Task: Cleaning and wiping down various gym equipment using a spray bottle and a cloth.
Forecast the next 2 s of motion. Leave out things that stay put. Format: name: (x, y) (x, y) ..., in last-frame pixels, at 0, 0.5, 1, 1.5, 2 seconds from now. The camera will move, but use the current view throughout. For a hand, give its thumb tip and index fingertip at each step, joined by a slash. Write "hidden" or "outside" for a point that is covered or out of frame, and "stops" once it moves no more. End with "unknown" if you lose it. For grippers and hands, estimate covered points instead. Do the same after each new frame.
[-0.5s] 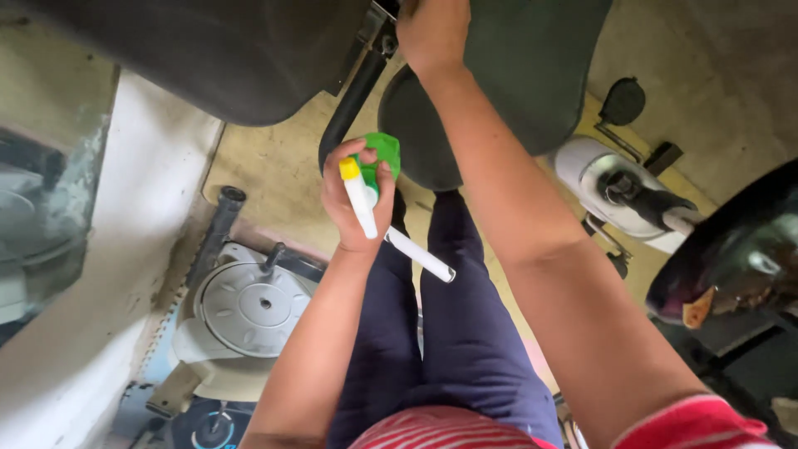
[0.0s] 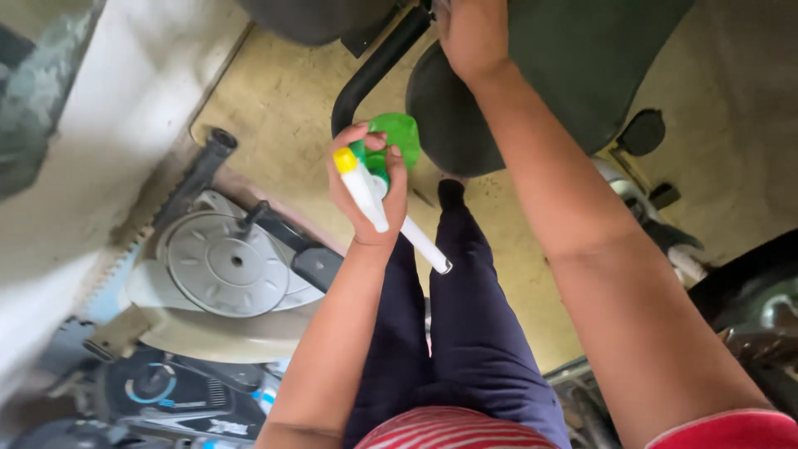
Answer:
green spray bottle with white nozzle: (379, 167) (318, 208) (291, 247) (292, 250) (285, 234)
grey cleaning cloth: hidden hidden (329, 88) (334, 116) (360, 103)
left hand: (392, 152)/(363, 130) (328, 190)/(282, 192) (297, 226)/(254, 238) (298, 228)/(256, 238) (293, 214)/(251, 217)
right hand: (446, 11)/(451, 6) (374, 65)/(382, 61) (335, 95)/(345, 77) (355, 134)/(351, 116) (339, 132)/(366, 99)

